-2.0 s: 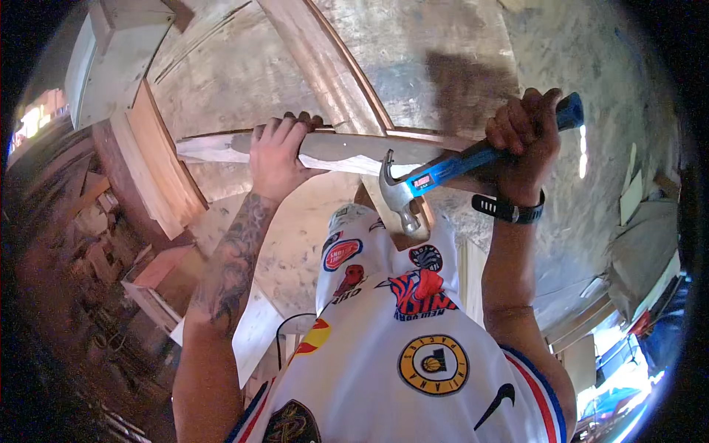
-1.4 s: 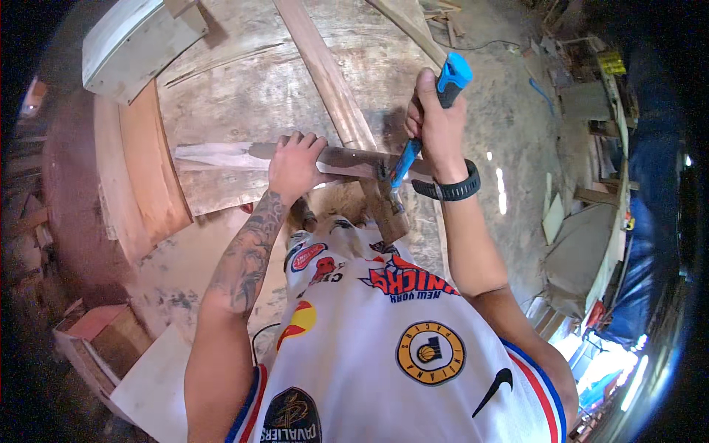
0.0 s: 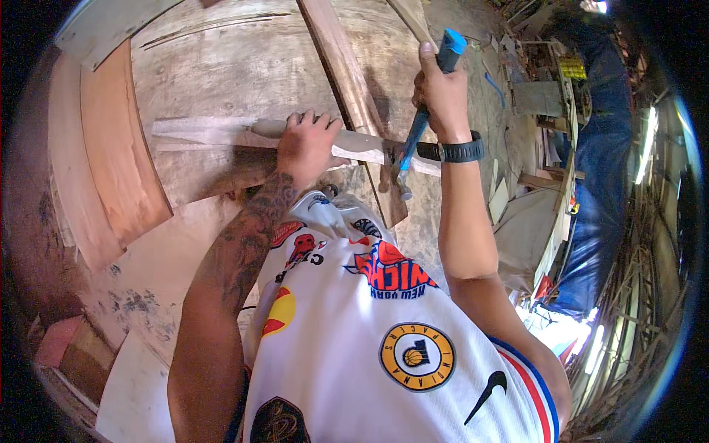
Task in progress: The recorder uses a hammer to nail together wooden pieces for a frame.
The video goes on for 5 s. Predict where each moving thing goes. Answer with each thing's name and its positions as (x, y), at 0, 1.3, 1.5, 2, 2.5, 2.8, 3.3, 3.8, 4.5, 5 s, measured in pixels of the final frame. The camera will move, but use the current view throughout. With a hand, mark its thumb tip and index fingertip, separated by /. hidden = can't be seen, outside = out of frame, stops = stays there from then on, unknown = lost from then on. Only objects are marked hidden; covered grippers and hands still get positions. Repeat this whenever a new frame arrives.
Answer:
blue and black claw hammer: (421, 122) (419, 51) (414, 67) stops
short wooden slat with bark edge: (310, 141) (336, 146) (336, 144) (342, 138) (340, 145) (346, 145) (362, 163) (356, 183) (349, 144) (338, 148)
long pale wooden plank: (343, 66) (343, 66) (343, 66) (329, 70) (329, 78) (335, 79) (362, 65) (354, 88) (350, 57) (342, 60)
left hand: (343, 162)/(337, 125) (342, 165)/(333, 127) (339, 162)/(333, 126) (342, 154)/(336, 118) (346, 161)/(338, 125) (351, 161)/(346, 124) (313, 177)/(288, 131) (302, 198)/(272, 156) (319, 161)/(290, 121) (310, 167)/(283, 130)
right hand: (423, 45)/(431, 75) (465, 62)/(437, 62) (457, 121)/(456, 118) (392, 200)/(389, 192) (391, 202)/(389, 197) (398, 200)/(397, 192) (420, 220)/(400, 209) (415, 238)/(395, 229) (416, 192)/(393, 186) (406, 195)/(384, 190)

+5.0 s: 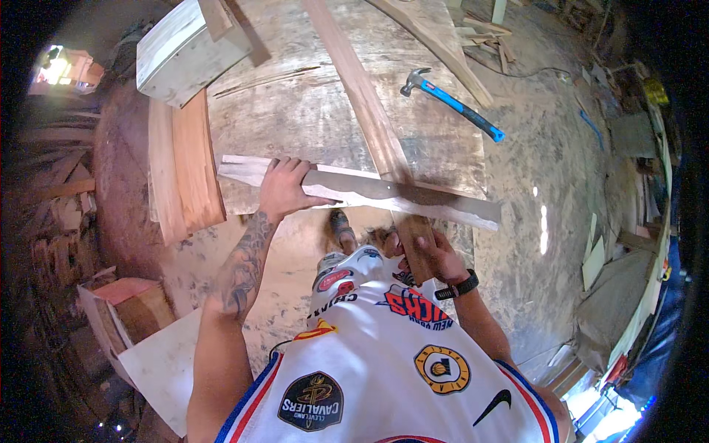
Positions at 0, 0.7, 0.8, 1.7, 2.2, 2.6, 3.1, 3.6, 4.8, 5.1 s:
blue and black claw hammer: (453, 103) (453, 103) (453, 103) (453, 103) (453, 103) (453, 103) (453, 103) (453, 103) (453, 105) (487, 128)
short wooden slat with bark edge: (360, 188) (359, 179) (359, 182) (367, 191) (372, 187) (382, 189) (369, 187) (347, 187) (351, 189) (349, 179)
left hand: (330, 203)/(311, 170) (328, 190)/(314, 157) (328, 192)/(314, 157) (328, 196)/(333, 168) (338, 200)/(339, 171) (327, 177)/(324, 145) (325, 140)/(317, 134) (362, 153)/(349, 159) (359, 151)/(346, 167) (359, 145)/(346, 164)
right hand: (420, 240)/(406, 233) (401, 242)/(428, 210) (409, 247)/(431, 216) (463, 220)/(462, 193) (459, 219)/(464, 187) (506, 242)/(505, 241) (496, 215)/(492, 206) (493, 112)/(498, 96) (471, 118)/(485, 115) (493, 174)/(497, 175)

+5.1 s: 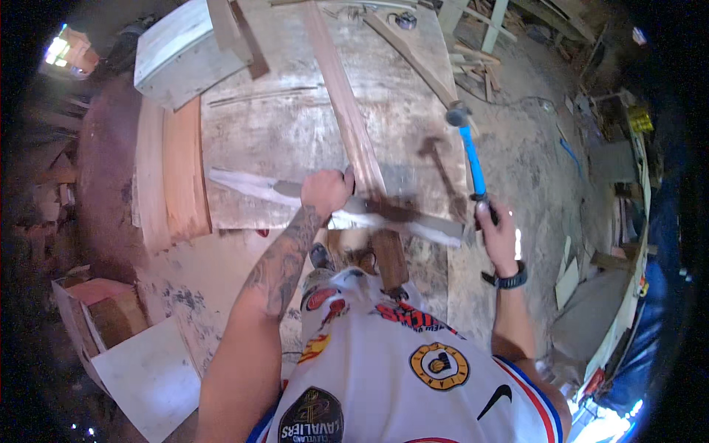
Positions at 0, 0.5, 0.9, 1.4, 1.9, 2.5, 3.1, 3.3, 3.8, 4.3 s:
blue and black claw hammer: (474, 164) (428, 262) (486, 335) (476, 411) (474, 393) (458, 271) (425, 269) (478, 276) (418, 257) (489, 252)
left hand: (351, 171)/(336, 188) (356, 170)/(341, 182) (357, 170)/(344, 179) (361, 171)/(346, 182) (359, 169)/(347, 180) (363, 169)/(346, 180) (361, 165)/(343, 178) (362, 167)/(344, 181) (359, 158)/(345, 172) (348, 219)/(360, 186)
right hand: (476, 206)/(479, 207) (420, 306)/(432, 291) (417, 345)/(432, 326) (451, 379)/(445, 363) (428, 365)/(440, 341) (449, 303)/(436, 307) (426, 291)/(421, 303) (444, 297)/(445, 297) (421, 287)/(433, 287) (470, 281)/(471, 282)

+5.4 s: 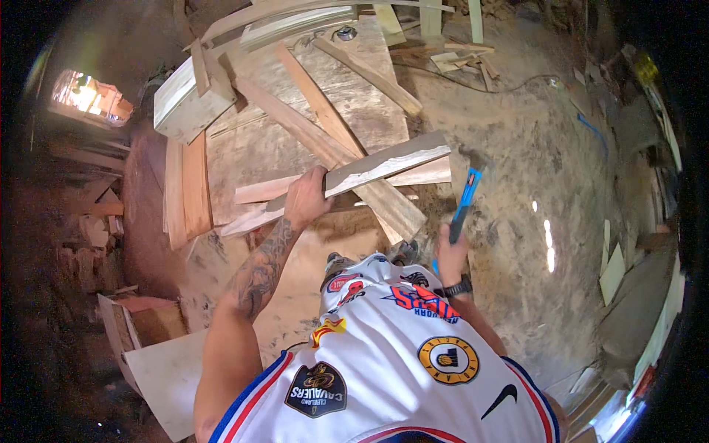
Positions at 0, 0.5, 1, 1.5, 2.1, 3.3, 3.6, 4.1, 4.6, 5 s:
blue and black claw hammer: (464, 205) (457, 176) (453, 141) (504, 140) (384, 185) (287, 162) (280, 135) (293, 175) (273, 130) (274, 164)
short wooden slat with bark edge: (343, 179) (322, 124) (258, 69) (73, 193) (262, 203) (302, 222) stops
long pale wooden plank: (321, 144) (313, 142) (289, 109) (66, 84) (298, 154) (318, 187) stops
left hand: (330, 195)/(325, 173) (318, 176)/(305, 154) (231, 144)/(214, 107) (23, 198)/(40, 164) (229, 171)/(248, 174) (295, 223)/(303, 226) stops
right hand: (441, 228)/(445, 230) (437, 180)/(442, 187) (440, 163)/(452, 167) (475, 161)/(476, 155) (385, 236)/(397, 220) (295, 170)/(312, 182) (289, 147)/(301, 161) (304, 184)/(322, 187) (286, 159)/(295, 159) (291, 186)/(299, 178)

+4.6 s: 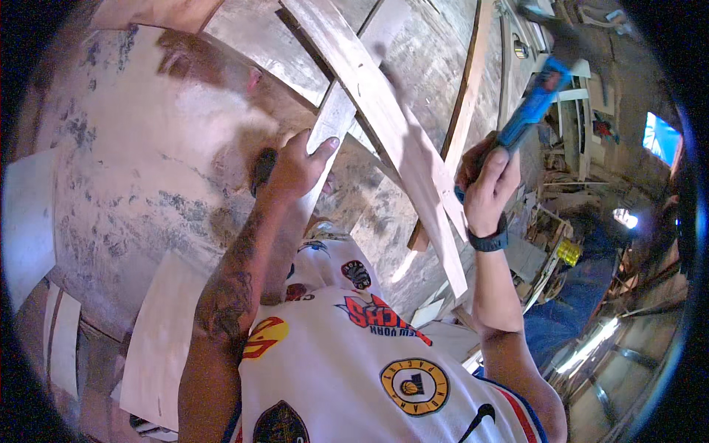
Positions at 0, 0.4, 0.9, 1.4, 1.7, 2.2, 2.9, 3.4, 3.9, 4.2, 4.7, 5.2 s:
blue and black claw hammer: (523, 120) (449, 104) (443, 100) (481, 136) (487, 159) (487, 159) (473, 138) (472, 134) (537, 120) (504, 122) (484, 61) (494, 49)
short wooden slat with bark edge: (328, 133) (328, 130) (328, 120) (322, 121) (314, 135) (335, 123) (364, 62) stops
long pale wooden plank: (401, 138) (402, 139) (401, 141) (415, 148) (424, 169) (462, 181) (450, 113) stops
small metal nail: hidden hidden hidden hidden hidden hidden hidden hidden outside (404, 17) (412, 18) (414, 17)
left hand: (334, 141)/(330, 147) (335, 137)/(330, 143) (336, 128)/(333, 134) (332, 132)/(335, 129) (335, 152)/(329, 142) (377, 141)/(348, 115) (488, 33)/(486, 28) (485, 8)/(482, 4) outside (404, 16)/(403, 17) (411, 17)/(410, 17) (412, 20)/(410, 18)
right hand: (490, 147)/(478, 144) (440, 151)/(446, 148) (445, 145)/(448, 146) (479, 162)/(491, 155) (423, 224)/(448, 202) (466, 208)/(485, 188) (474, 150)/(478, 150) (467, 151)/(473, 151) (519, 145)/(519, 145) (491, 161)/(485, 165) (483, 110)/(474, 108) (489, 101)/(482, 103)

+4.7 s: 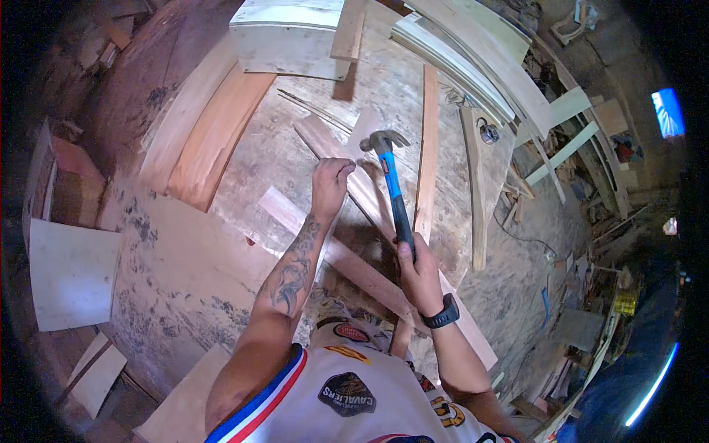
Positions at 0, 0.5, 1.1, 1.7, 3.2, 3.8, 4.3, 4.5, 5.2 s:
blue and black claw hammer: (395, 197) (395, 184) (393, 195) (458, 303) (432, 312) (439, 314) (437, 314) (506, 301) (434, 319)
short wooden slat with bark edge: (360, 138) (360, 138) (360, 138) (311, 241) (377, 337) stops
long pale wooden plank: (390, 227) (390, 227) (390, 227) (414, 252) (452, 319) stops
left hand: (349, 166)/(351, 165) (352, 167)/(352, 165) (354, 168)/(352, 166) (299, 257)/(289, 255) (371, 349)/(359, 347) stops
right hand: (403, 244)/(405, 240) (399, 237)/(404, 236) (404, 236)/(410, 238) (452, 338)/(448, 338) (437, 334)/(441, 329) (448, 331)/(453, 323) (449, 330)/(454, 321) (487, 340)/(484, 329) (445, 334)/(448, 327)

